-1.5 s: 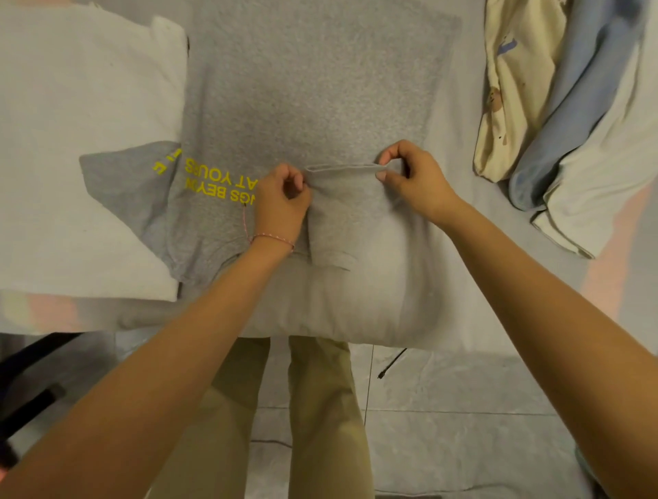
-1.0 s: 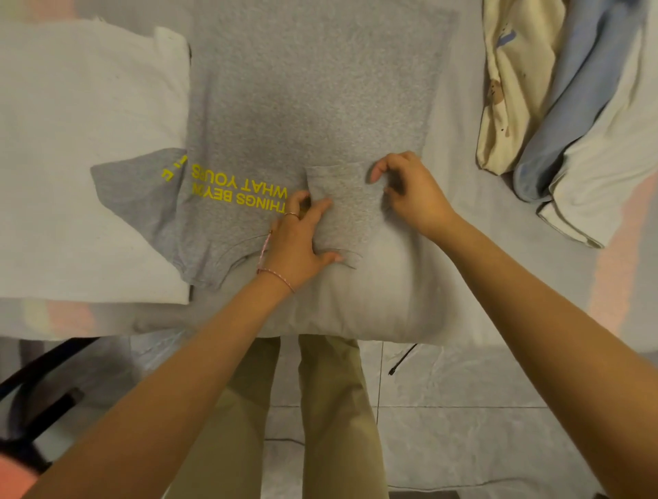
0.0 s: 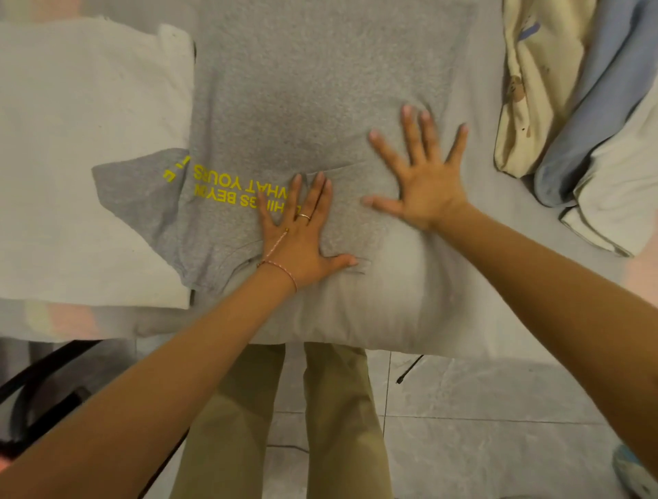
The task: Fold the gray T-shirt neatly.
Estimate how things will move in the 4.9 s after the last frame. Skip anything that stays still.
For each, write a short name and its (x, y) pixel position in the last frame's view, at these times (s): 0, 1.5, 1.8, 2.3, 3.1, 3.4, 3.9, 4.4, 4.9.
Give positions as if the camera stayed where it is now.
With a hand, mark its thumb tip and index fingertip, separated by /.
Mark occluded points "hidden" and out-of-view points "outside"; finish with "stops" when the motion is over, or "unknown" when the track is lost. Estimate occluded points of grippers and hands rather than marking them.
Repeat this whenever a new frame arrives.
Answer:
gray T-shirt with yellow lettering: (319, 129) (292, 110) (280, 104) (281, 103) (244, 97) (243, 88) (310, 120) (320, 122) (318, 118)
left hand: (355, 258)/(325, 181) (183, 202)/(144, 178) (164, 184)/(152, 196) (173, 221)/(149, 237) (70, 153)/(64, 115) (122, 144)/(134, 129) (220, 135)/(224, 124) (237, 135)/(240, 134) (233, 125)/(241, 129)
right hand: (364, 198)/(374, 134) (218, 210)/(214, 154) (199, 217)/(224, 165) (211, 212)/(192, 150) (172, 131)/(161, 142) (278, 154)/(240, 161) (250, 206)/(258, 200) (277, 214)/(279, 213) (278, 203)/(279, 219)

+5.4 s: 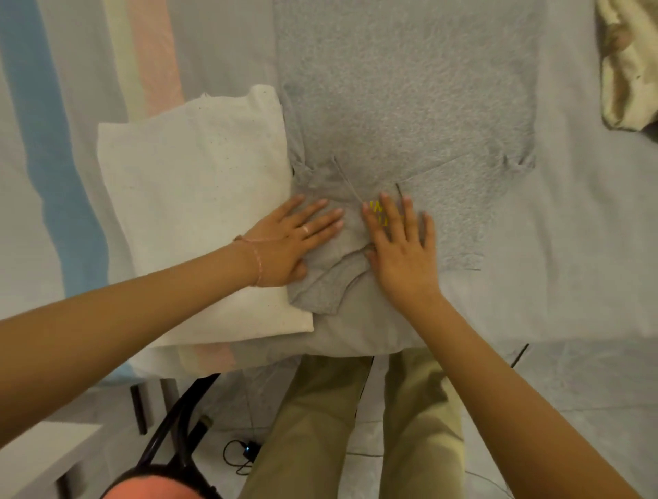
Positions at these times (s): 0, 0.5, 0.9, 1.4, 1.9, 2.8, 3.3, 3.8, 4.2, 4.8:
gray T-shirt with yellow lettering: (403, 134) (404, 131) (413, 191) (422, 192) (424, 186) (419, 187) (416, 187) (370, 183) (359, 188) (346, 204)
left hand: (306, 262)/(337, 221) (303, 267)/(317, 257) (347, 285)/(328, 295) (323, 162)/(320, 156) (326, 127)/(303, 124) (328, 236)/(316, 212) (366, 258)/(348, 215) (349, 231)/(335, 222) (321, 240)/(308, 232) (297, 253)/(294, 246)
right hand: (369, 250)/(372, 206) (467, 264)/(444, 227) (495, 290)/(488, 288) (521, 178)/(529, 160) (516, 160)/(528, 137) (524, 214)/(541, 207) (508, 209)/(534, 153) (404, 220)/(412, 198) (404, 176)/(413, 143) (309, 129)/(307, 117)

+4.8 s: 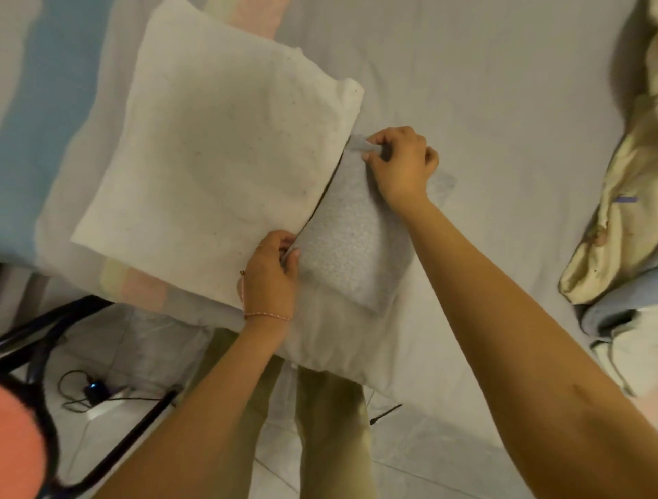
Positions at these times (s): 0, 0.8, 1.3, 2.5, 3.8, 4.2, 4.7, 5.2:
gray T-shirt with yellow lettering: (360, 228) (384, 250) (280, 147) (256, 192) (252, 214) (259, 218) (241, 147) (197, 73)
folded white speckled cloth: (216, 165) (216, 165) (216, 165) (216, 165) (209, 117) (218, 103) (186, 80) outside
left hand: (294, 243)/(294, 236) (364, 265)/(344, 242) (210, 174)/(190, 132) (228, 278)/(184, 221) (189, 226)/(106, 140) (178, 223)/(143, 179) (164, 128)/outside (101, 29)/outside
right hand: (368, 146)/(371, 135) (391, 270)/(386, 254) (291, 207)/(305, 180) (220, 244)/(207, 204) (266, 227)/(307, 211) (239, 235)/(275, 209) (232, 130)/(244, 88) (192, 76)/(225, 66)

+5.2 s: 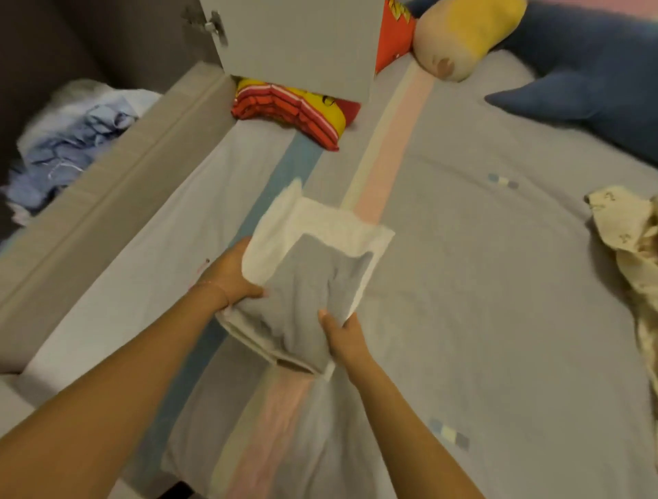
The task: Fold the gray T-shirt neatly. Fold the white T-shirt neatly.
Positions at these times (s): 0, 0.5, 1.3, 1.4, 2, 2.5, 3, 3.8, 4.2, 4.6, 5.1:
gray T-shirt with yellow lettering: (303, 298) (298, 326) (294, 339) stops
left hand: (275, 295)/(259, 238) (279, 315)/(268, 272) (365, 433)/(319, 393) (451, 461)/(406, 392) outside/(589, 416) outside/(599, 424) unknown
right hand: (319, 314)/(333, 301) (312, 327)/(331, 300) (455, 439)/(448, 394) (518, 454)/(514, 410) outside outside unknown

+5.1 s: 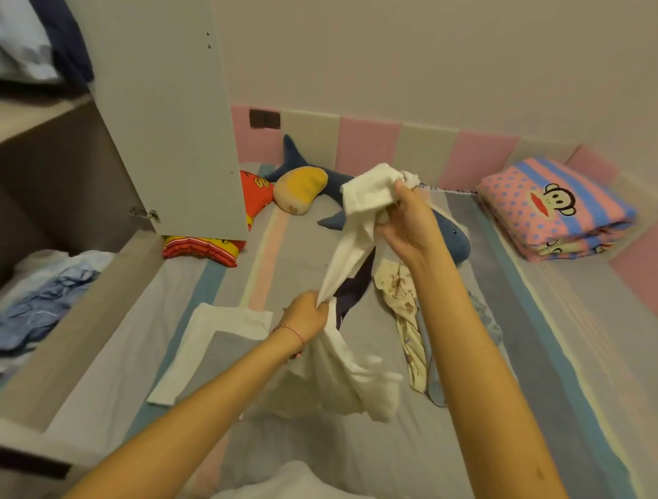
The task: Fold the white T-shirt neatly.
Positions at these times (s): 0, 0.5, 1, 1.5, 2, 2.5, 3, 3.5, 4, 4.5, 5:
white T-shirt with black R-star logo: (339, 319) (319, 328) (339, 327) (298, 355) (332, 336) (311, 330) (301, 338) (346, 322) (353, 314) (346, 327) (335, 345)
left hand: (323, 302)/(324, 300) (322, 239)/(320, 234) (323, 299)/(326, 284) (323, 267)/(329, 282) (321, 276)/(336, 278) (295, 288)/(281, 300) (304, 341)/(305, 324) (272, 299)/(280, 289) (273, 281)/(271, 280) (272, 284)/(282, 282) (253, 288)/(260, 288)
right hand: (386, 180)/(386, 172) (339, 308)/(344, 300) (359, 260)/(371, 236) (326, 316)/(314, 256) (336, 274)/(326, 265) (371, 278)/(364, 259) (373, 240)/(359, 237) (412, 216)/(401, 206) (433, 211)/(422, 197) (443, 220)/(428, 209) (441, 281)/(433, 285)

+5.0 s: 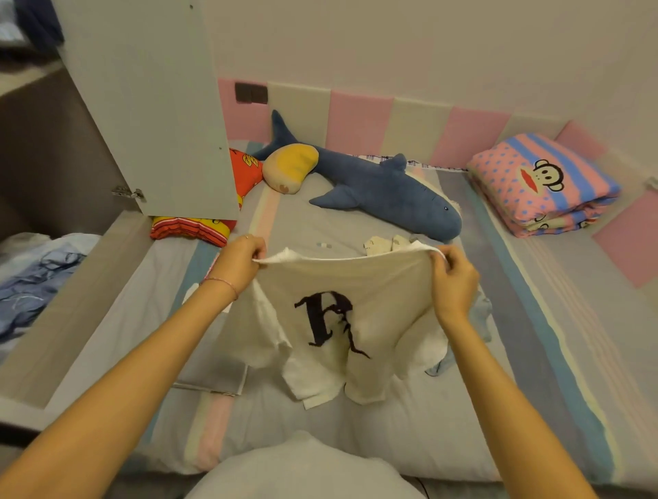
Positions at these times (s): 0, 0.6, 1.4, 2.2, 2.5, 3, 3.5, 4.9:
white T-shirt with black R-star logo: (339, 314) (345, 279) (341, 336) (333, 204) (332, 184) (313, 299) (306, 341) (313, 322)
left hand: (252, 263)/(258, 262) (274, 191)/(269, 190) (276, 276)/(282, 279) (223, 94)/(234, 96) (219, 139)/(227, 139) (233, 356)/(236, 354) (234, 433)/(233, 439) (317, 281)/(309, 261)
right hand: (440, 252)/(433, 255) (474, 213)/(471, 215) (409, 342)/(415, 339) (475, 147)/(476, 141) (467, 186)/(469, 182) (411, 356)/(408, 358) (394, 429)/(391, 433) (356, 268)/(363, 263)

